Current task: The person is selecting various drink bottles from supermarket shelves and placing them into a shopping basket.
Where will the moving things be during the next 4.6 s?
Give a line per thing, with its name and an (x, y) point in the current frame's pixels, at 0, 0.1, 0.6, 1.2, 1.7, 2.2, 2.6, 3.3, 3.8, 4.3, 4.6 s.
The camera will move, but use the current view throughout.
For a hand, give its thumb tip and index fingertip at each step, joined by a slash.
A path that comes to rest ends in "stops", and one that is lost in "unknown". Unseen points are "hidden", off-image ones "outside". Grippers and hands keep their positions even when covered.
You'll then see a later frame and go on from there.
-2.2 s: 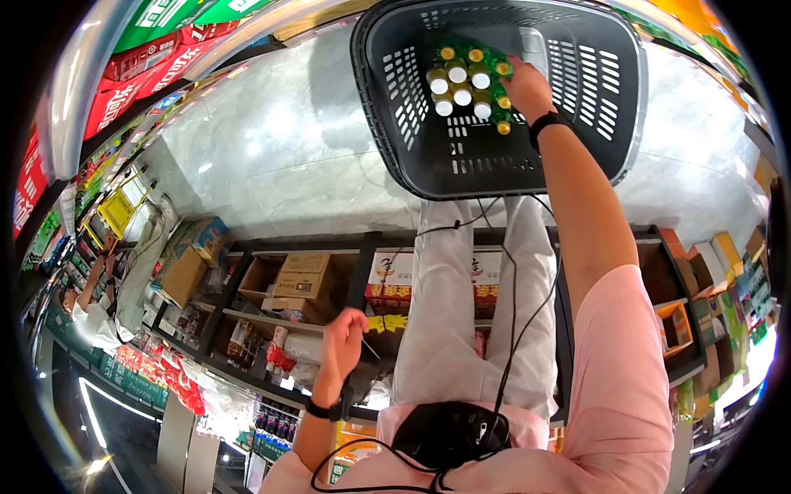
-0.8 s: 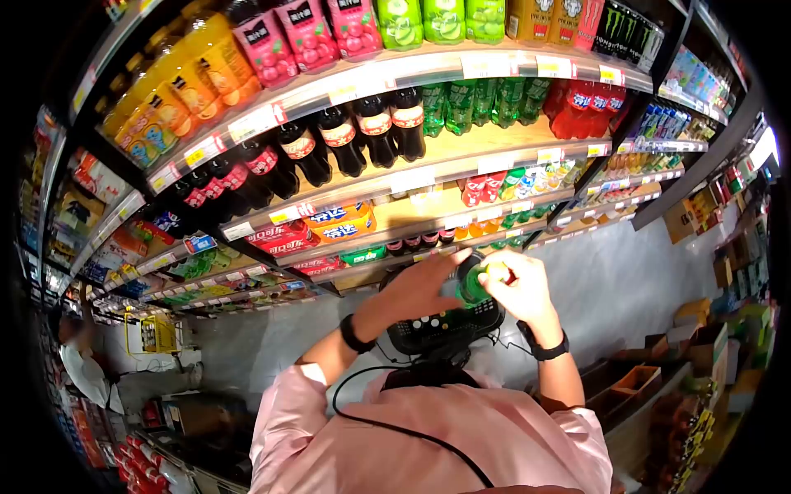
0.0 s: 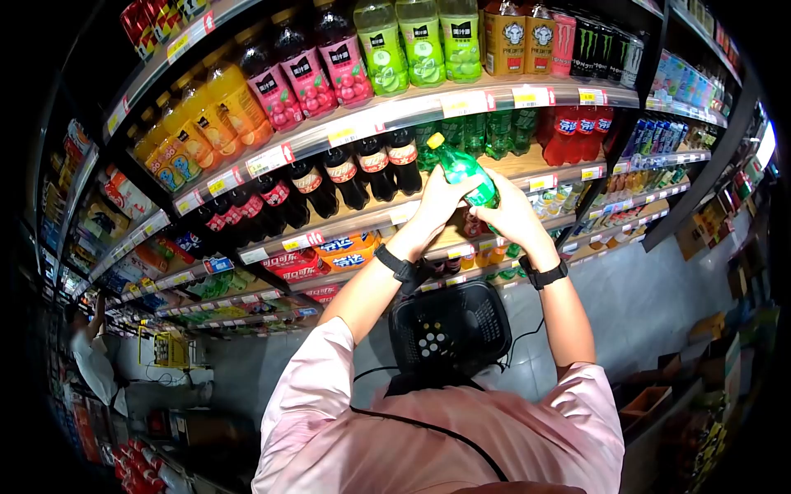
green Sprite bottle with yellow cap: (466, 174) (470, 168) (468, 139) (453, 143) (448, 152) (442, 152) (441, 156) (439, 152) stops
left hand: (479, 172)/(470, 161) (483, 162)/(476, 155) (470, 129)/(461, 125) (461, 139)/(438, 128) (454, 135)/(433, 135) (440, 119)/(423, 129) (442, 121)/(423, 132) (438, 125)/(422, 127) (416, 133)/(419, 119) (336, 313)/(322, 324) (326, 368)/(315, 376)
right hand: (476, 207)/(484, 164) (481, 204)/(489, 159) (471, 162)/(480, 135) (453, 160)/(461, 137) (445, 165)/(458, 135) (439, 162)/(448, 135) (436, 164)/(451, 135) (437, 165)/(450, 137) (437, 164)/(448, 136) (535, 296)/(535, 304) (547, 288)/(545, 292)

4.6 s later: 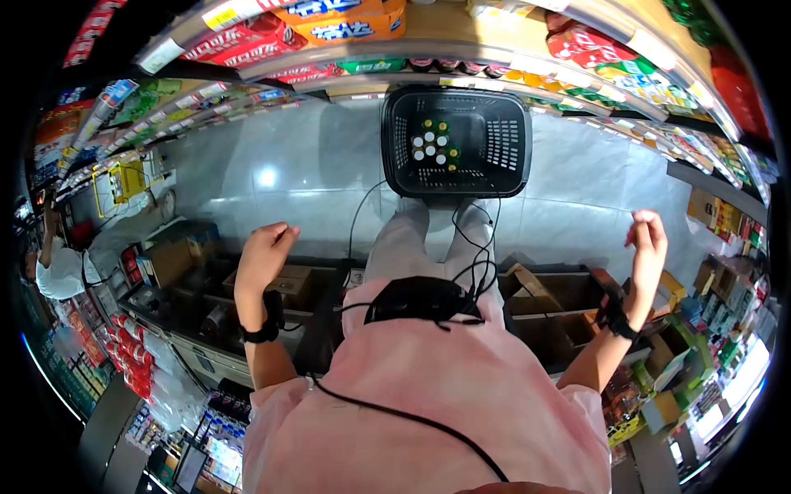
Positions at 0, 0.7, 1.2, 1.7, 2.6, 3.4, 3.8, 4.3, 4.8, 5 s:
green Sprite bottle with yellow cap: (442, 126) (436, 126) (441, 130) (451, 144) (744, 275) hidden hidden hidden outside outside
left hand: (293, 230)/(277, 243) (370, 245)/(371, 244) (362, 254)/(363, 254) (360, 252)/(360, 251) (717, 304)/(761, 252) unknown
right hand: (641, 221)/(636, 223) (439, 133)/(439, 122) (439, 138)/(447, 127) (458, 139)/(462, 131) unknown

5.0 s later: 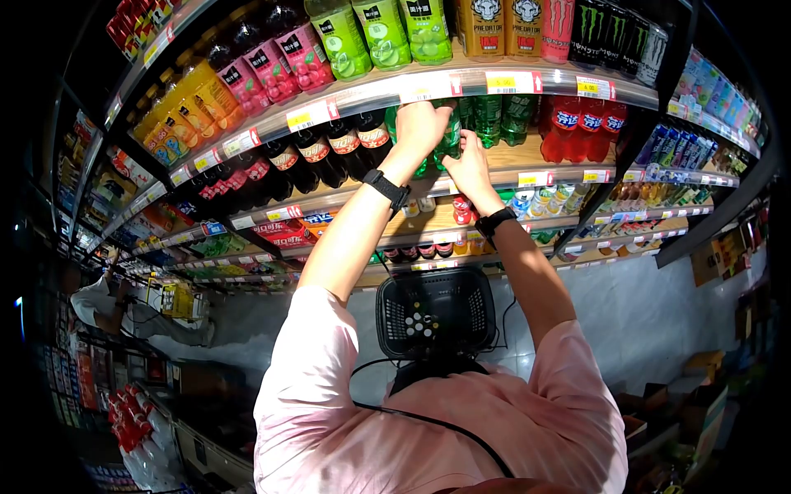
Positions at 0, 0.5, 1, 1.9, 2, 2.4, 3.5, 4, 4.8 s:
left hand: (449, 102)/(437, 99) (438, 106)/(428, 108) (442, 108)/(426, 113) (429, 126)/(420, 112) (424, 151)/(420, 142) (321, 369)/(312, 374) (371, 394)/(370, 398) (366, 427)/(368, 431) (349, 388)/(350, 393)
right hand: (449, 153)/(464, 126) (445, 153)/(458, 127) (439, 152)/(457, 131) (438, 153)/(456, 132) (441, 161)/(464, 133) (556, 316)/(564, 305) (421, 312)/(424, 305) (415, 312)/(416, 300) (431, 298)/(435, 292)

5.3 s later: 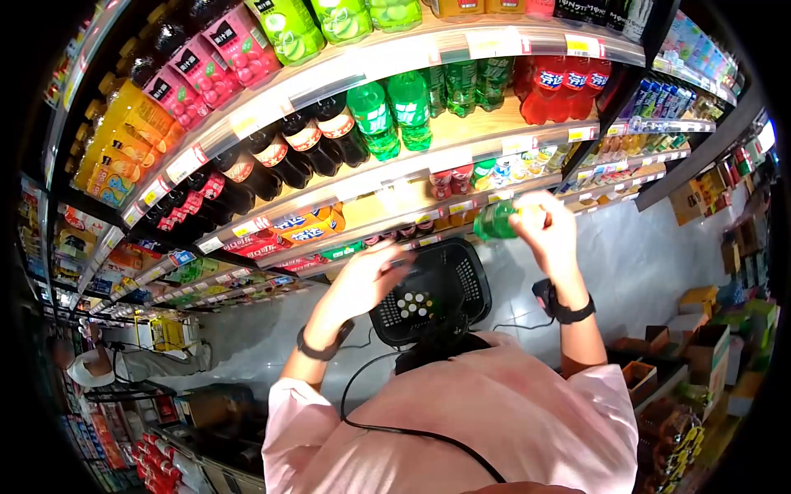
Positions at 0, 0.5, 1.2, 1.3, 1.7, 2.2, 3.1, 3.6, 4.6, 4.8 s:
green Sprite bottle with yellow cap: (499, 221) (533, 138) (483, 90) (477, 89) (469, 93) (460, 103) (446, 100) stops
left hand: (405, 269)/(410, 256) (523, 159)/(510, 109) (492, 95)/(469, 77) (489, 86)/(465, 76) (473, 67)/(452, 71) (458, 65)/(445, 71) (442, 161)/(432, 155) (323, 383)/(311, 391) (389, 388)/(390, 389) (382, 411)/(383, 414)
right hand: (512, 213)/(518, 201) (543, 132)/(547, 111) (484, 116)/(493, 89) (473, 115)/(481, 91) (453, 119)/(472, 91) (447, 120)/(460, 92) (444, 122)/(461, 94) (524, 265)/(521, 242) (428, 302)/(428, 296) (430, 309)/(426, 298)

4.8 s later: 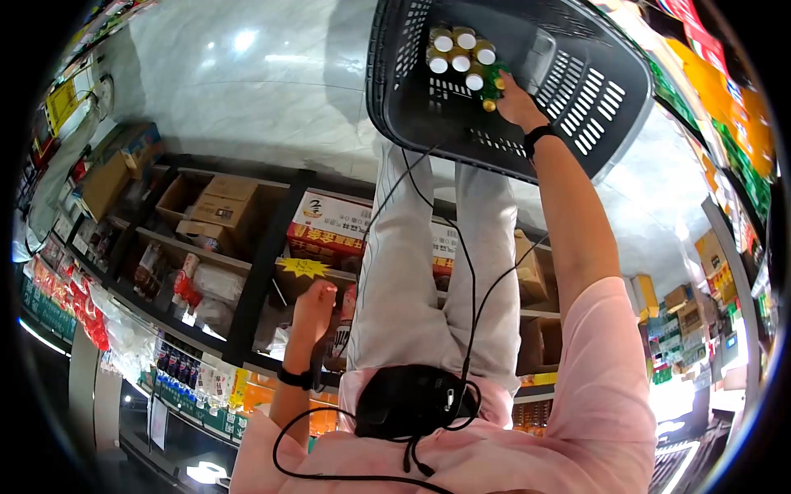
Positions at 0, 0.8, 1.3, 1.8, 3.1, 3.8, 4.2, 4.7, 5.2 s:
green Sprite bottle with yellow cap: (496, 78) (635, 229) hidden hidden hidden hidden hidden hidden hidden
left hand: (332, 287)/(333, 287) (287, 309)/(278, 292) unknown
right hand: (495, 97)/(499, 69) (622, 237)/(639, 220) unknown

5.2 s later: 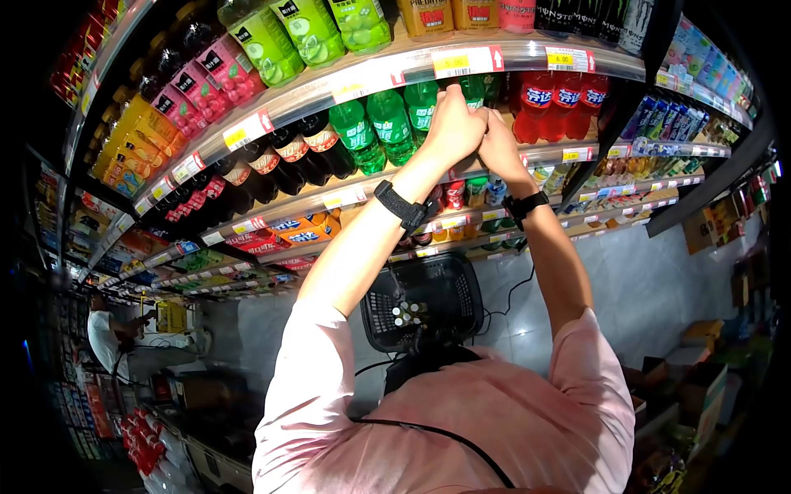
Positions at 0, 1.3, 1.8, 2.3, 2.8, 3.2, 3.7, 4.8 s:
green Sprite bottle with yellow cap: (471, 99) (458, 109) stops
green Sprite bottle with yellow cap: (423, 320) (423, 320) (423, 320) (423, 320) (423, 326) (421, 330) (427, 303) (503, 199)
left hand: (478, 107)/(464, 97) (308, 402)/(307, 415) (332, 399)/(333, 404) (332, 404)/(334, 406) (336, 445)/(340, 441) (332, 424)/(336, 422) (330, 322)/(335, 319) (494, 161)/(490, 165)
right hand: (464, 132)/(471, 105) (477, 224)/(485, 201) (446, 315)/(449, 309) (421, 326)/(419, 323) (424, 331)/(423, 327) (425, 331)/(426, 327) (433, 305)/(434, 295) (510, 244)/(534, 198)

